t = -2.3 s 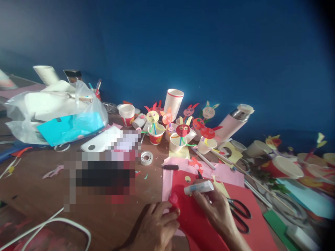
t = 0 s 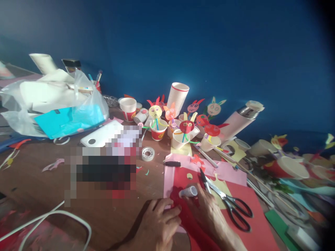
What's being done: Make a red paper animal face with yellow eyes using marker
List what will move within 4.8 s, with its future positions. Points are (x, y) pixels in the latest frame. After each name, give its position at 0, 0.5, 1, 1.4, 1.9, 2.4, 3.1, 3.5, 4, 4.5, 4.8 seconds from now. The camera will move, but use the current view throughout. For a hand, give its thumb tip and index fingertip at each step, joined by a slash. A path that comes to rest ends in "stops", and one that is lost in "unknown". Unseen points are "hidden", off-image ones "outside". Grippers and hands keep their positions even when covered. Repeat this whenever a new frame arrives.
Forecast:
white glue tube: (189, 192) (190, 195) (189, 194) (190, 191) (190, 192) (200, 190) (216, 188) (233, 204) (237, 203) (237, 204) (227, 212)
left hand: (176, 230)/(179, 223) (177, 230)/(179, 223) (177, 230)/(180, 223) (178, 230)/(179, 223) (177, 229)/(180, 223) (178, 229)/(181, 223) (173, 228)/(178, 224) (172, 226)/(180, 224) (170, 228)/(180, 227) (171, 225)/(177, 224) (171, 225)/(177, 223)

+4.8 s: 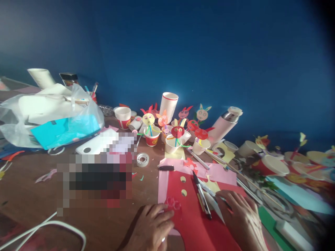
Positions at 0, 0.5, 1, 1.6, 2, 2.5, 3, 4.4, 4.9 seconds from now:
yellow paper eye: (184, 192) (184, 192) (184, 192) (184, 192) (184, 192) (185, 192) (173, 209) (172, 202) (171, 203)
left hand: (166, 230)/(172, 226) (162, 232)/(173, 228) (166, 233)/(172, 228) (170, 232)/(172, 229) (169, 232)/(172, 228) (167, 232)/(174, 228) (167, 215)/(169, 218) (160, 226)/(170, 229) (161, 225)/(171, 228)
right hand: (217, 198)/(217, 196) (213, 199)/(211, 200) (197, 190)/(193, 192) (188, 188)/(184, 188) (188, 187)/(185, 189) (189, 189)/(186, 193) (176, 207)/(176, 210) (179, 198)/(175, 205) (177, 200)/(174, 206)

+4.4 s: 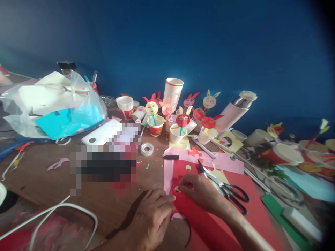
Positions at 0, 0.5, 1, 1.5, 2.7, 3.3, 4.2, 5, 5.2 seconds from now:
left hand: (166, 210)/(176, 213) (167, 209)/(177, 212) (168, 208)/(176, 212) (167, 210)/(175, 214) (169, 211)/(174, 216) (169, 210)/(174, 215) (173, 212)/(173, 218) (167, 210)/(178, 212) (173, 218)/(185, 221)
right hand: (184, 185)/(181, 191) (182, 187)/(179, 192) (182, 186)/(179, 191) (182, 187)/(180, 193) (181, 186)/(180, 190) (190, 182)/(187, 185) (181, 202)/(176, 197) (214, 209)/(206, 208) (215, 208)/(208, 207)

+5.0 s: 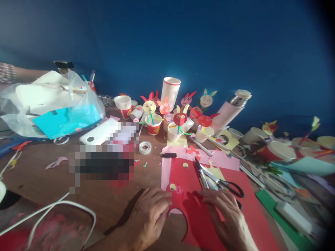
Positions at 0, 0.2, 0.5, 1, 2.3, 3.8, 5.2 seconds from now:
yellow paper eye: (185, 165) (185, 165) (185, 165) (185, 164) (180, 188) stops
left hand: (164, 205)/(175, 207) (170, 213)/(182, 215) (173, 216)/(186, 218) (175, 216)/(183, 215) (176, 217)/(183, 214) stops
right hand: (210, 204)/(202, 203) (211, 203)/(204, 202) (215, 185)/(211, 185) (190, 162)/(188, 164) (185, 186)/(182, 190) stops

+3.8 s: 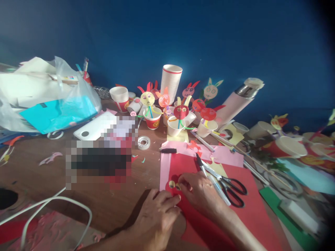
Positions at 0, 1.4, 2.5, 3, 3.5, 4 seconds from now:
right hand: (183, 183)/(181, 188) (182, 183)/(179, 187) (187, 183)/(179, 183) (186, 194)/(173, 186) (190, 195)/(175, 188) (194, 195)/(180, 187)

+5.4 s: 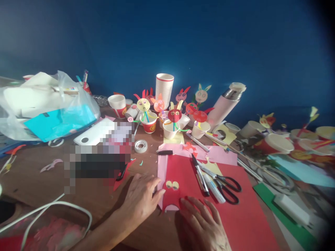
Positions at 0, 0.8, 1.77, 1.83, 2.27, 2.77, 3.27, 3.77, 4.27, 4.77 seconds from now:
yellow paper eye: (169, 184) (169, 184) (169, 184) (169, 184) (169, 189) (178, 180) (180, 168) (179, 168) (175, 171) (176, 172)
yellow paper eye: (175, 185) (175, 185) (175, 185) (175, 185) (176, 190) (183, 181) (189, 170) (188, 168) (185, 171) (185, 172)
round red paper face: (171, 190) (171, 190) (171, 190) (171, 190) (173, 195) (179, 184) (183, 174) (182, 171) (179, 172) (179, 174)
left hand: (160, 188)/(162, 186) (169, 188)/(169, 180) (166, 191)/(171, 185) (166, 191)/(171, 185) (168, 195)/(171, 188) (176, 177)/(172, 172) (192, 181)/(187, 180) (188, 174)/(187, 175) (186, 171)/(179, 174) (189, 173)/(182, 177)
right hand: (185, 219)/(179, 211) (187, 221)/(179, 212) (186, 223)/(181, 213) (187, 223)/(181, 213) (188, 198)/(183, 192) (184, 181)/(188, 190) (196, 172)/(190, 176) (189, 170)/(186, 178) (185, 174)/(181, 181) (185, 175)/(182, 182)

